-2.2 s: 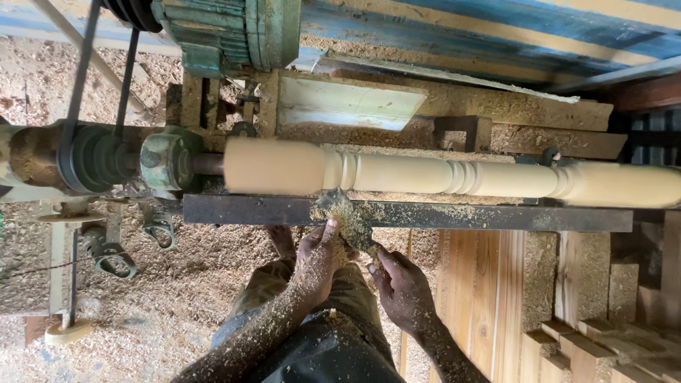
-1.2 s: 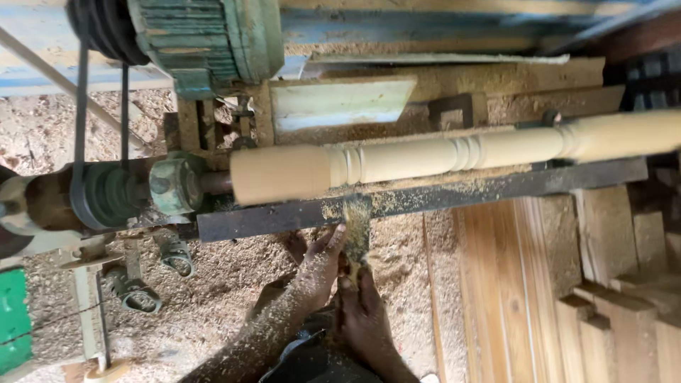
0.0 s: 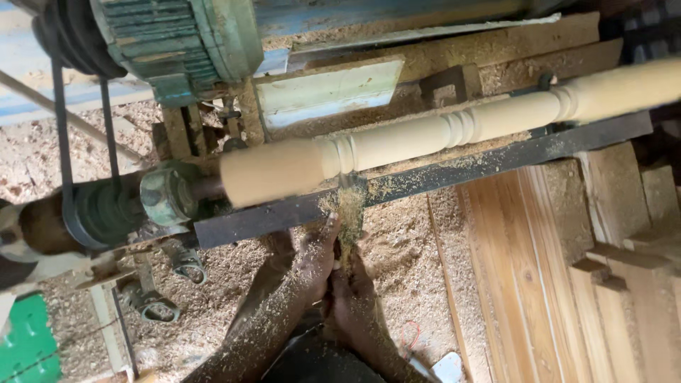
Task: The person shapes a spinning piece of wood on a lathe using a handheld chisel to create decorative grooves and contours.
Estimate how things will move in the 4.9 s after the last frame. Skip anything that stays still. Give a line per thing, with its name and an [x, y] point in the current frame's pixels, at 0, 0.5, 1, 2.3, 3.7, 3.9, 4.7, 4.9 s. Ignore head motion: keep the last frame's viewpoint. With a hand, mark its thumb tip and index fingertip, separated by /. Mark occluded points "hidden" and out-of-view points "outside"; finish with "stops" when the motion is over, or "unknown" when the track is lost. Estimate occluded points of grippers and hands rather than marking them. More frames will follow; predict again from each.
flat woodturning chisel: [347, 240] [346, 235] [359, 231] [364, 232] [363, 232] [362, 231] [375, 233] [372, 231]
left hand: [312, 254]/[333, 228] [325, 235]/[340, 225] [345, 225]/[340, 230] [315, 249]/[337, 240] [326, 236]/[347, 226] [345, 224]/[348, 214] [361, 221]/[356, 219] [341, 230]/[353, 221]
right hand: [337, 269]/[334, 259] [334, 261]/[338, 244] [343, 253]/[350, 247] [362, 242]/[360, 233] [351, 252]/[344, 254] [349, 249]/[340, 264] [366, 255]/[355, 256] [364, 249]/[354, 254]

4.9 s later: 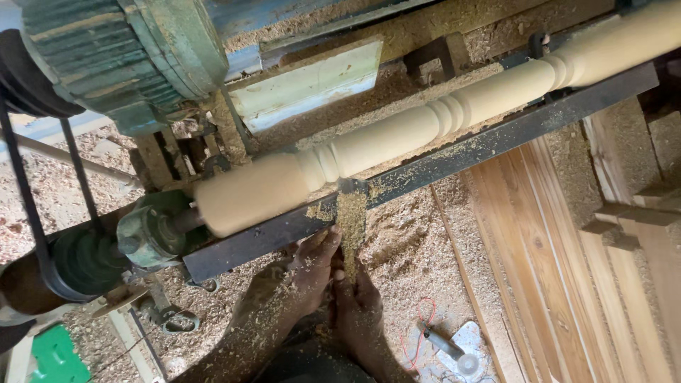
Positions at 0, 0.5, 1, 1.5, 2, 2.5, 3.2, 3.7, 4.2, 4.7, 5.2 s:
flat woodturning chisel: [350, 245] [348, 240] [360, 239] [359, 240] [355, 241] [348, 240] [353, 242] [364, 246] [369, 250] [348, 250] [347, 246]
left hand: [320, 247]/[334, 232] [292, 277]/[303, 266] [336, 259]/[341, 239] [327, 257]/[334, 233] [333, 247]/[335, 232] [335, 236]/[335, 227] [312, 258]/[333, 239] [341, 269]/[334, 249] [347, 268]/[341, 248] [332, 249]/[331, 247] [327, 252]/[330, 234]
right hand: [339, 272]/[331, 275] [340, 263]/[335, 256] [357, 260]/[352, 265] [351, 261]/[347, 261] [343, 263]/[341, 263] [333, 261]/[339, 250] [344, 273]/[341, 275] [361, 274]/[359, 269] [365, 280]/[362, 275] [330, 280]/[327, 274] [333, 272]/[326, 283]

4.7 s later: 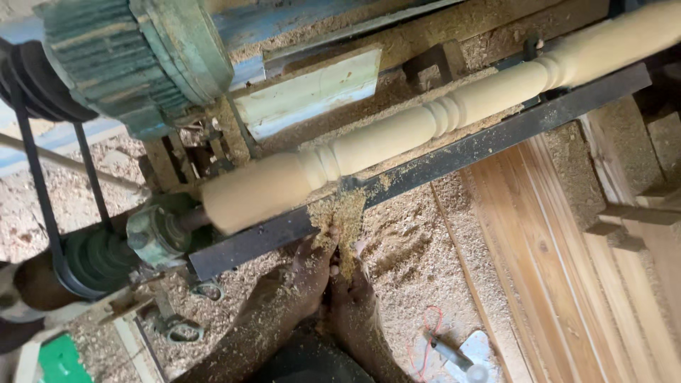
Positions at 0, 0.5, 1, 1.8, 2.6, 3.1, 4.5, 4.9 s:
flat woodturning chisel: [347, 243] [345, 240] [358, 234] [377, 225] [360, 233] [349, 238] [373, 210] [368, 211]
left hand: [331, 244]/[331, 243] [326, 247]/[329, 230] [318, 273]/[324, 248] [334, 268]/[343, 249] [323, 247]/[330, 230] [320, 243]/[317, 238] [322, 240]/[337, 228] [325, 248]/[338, 230]
right hand: [330, 266]/[327, 263] [332, 262]/[326, 274] [349, 253]/[346, 270] [378, 244]/[369, 249] [375, 258]/[364, 225] [356, 264]/[353, 233] [388, 223]/[375, 198] [381, 228]/[370, 201]

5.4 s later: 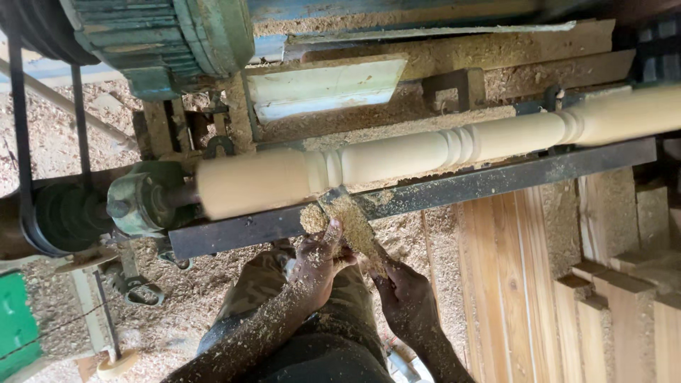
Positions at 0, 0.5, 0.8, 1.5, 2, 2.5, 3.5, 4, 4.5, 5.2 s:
flat woodturning chisel: [367, 247] [357, 251] [366, 248] [380, 229] [367, 235] [366, 240] [439, 272] [489, 238] [497, 218] [514, 220]
left hand: [296, 267]/[314, 246] [321, 242]/[325, 241] [309, 257]/[322, 247] [321, 259]/[333, 241] [313, 243]/[332, 233] [300, 260]/[321, 240] [357, 251]/[377, 234] [421, 226]/[438, 210] [471, 227]/[460, 211] [487, 228]/[483, 220]
right hand: [380, 276]/[379, 250] [367, 282]/[374, 250] [384, 275]/[383, 243] [399, 250]/[392, 220] [378, 258]/[377, 228] [375, 263]/[377, 237] [462, 312]/[470, 277] [519, 254]/[508, 238] [529, 244]/[512, 236] [544, 240]/[523, 247]

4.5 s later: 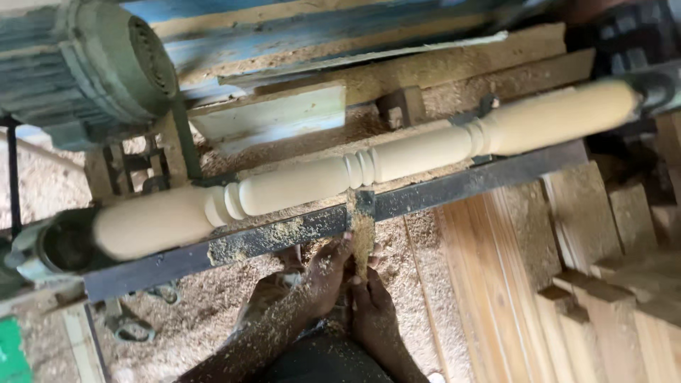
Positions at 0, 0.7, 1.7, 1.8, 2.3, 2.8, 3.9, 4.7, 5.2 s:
flat woodturning chisel: [362, 249] [367, 252] [355, 250] [355, 253] [348, 245] [356, 244] [375, 233] [386, 236] [388, 240]
left hand: [353, 257]/[350, 239] [351, 260]/[364, 249] [338, 255]/[342, 250] [338, 259]/[335, 254] [351, 254]/[347, 224] [344, 257]/[349, 227] [370, 249]/[364, 218] [374, 256]/[374, 219] [375, 257]/[374, 220]
right hand: [354, 281]/[348, 272] [365, 277]/[354, 284] [342, 279]/[330, 291] [339, 279]/[327, 293] [313, 283]/[310, 275] [341, 278]/[331, 283] [358, 271]/[352, 252] [380, 266]/[372, 276] [384, 265]/[378, 286]

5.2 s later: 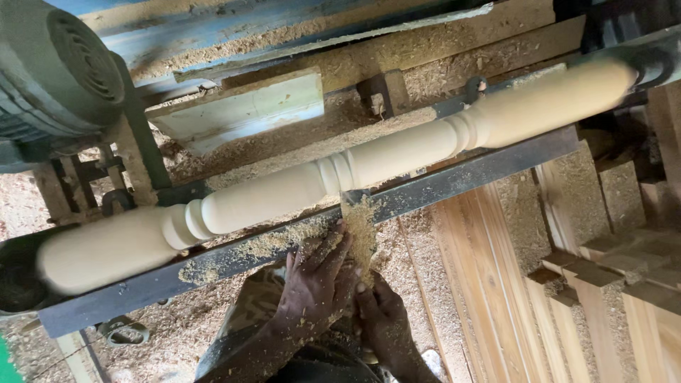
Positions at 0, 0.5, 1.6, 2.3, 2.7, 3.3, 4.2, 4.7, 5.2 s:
flat woodturning chisel: [363, 253] [356, 252] [363, 250] [364, 256] [364, 251] [374, 255] [373, 245] [381, 235] [383, 230]
left hand: [350, 273]/[347, 233] [349, 273]/[345, 234] [358, 273]/[350, 234] [356, 278]/[344, 239] [362, 276]/[350, 235] [343, 256]/[349, 246] [336, 270]/[335, 245] [355, 241]/[356, 235] [353, 235]/[363, 234]
right hand: [359, 282]/[355, 305] [345, 293]/[338, 281] [353, 286]/[335, 283] [365, 283]/[363, 306] [358, 287]/[343, 285] [386, 286]/[385, 262] [384, 276]/[384, 246] [397, 260]/[390, 232] [401, 254]/[393, 225]

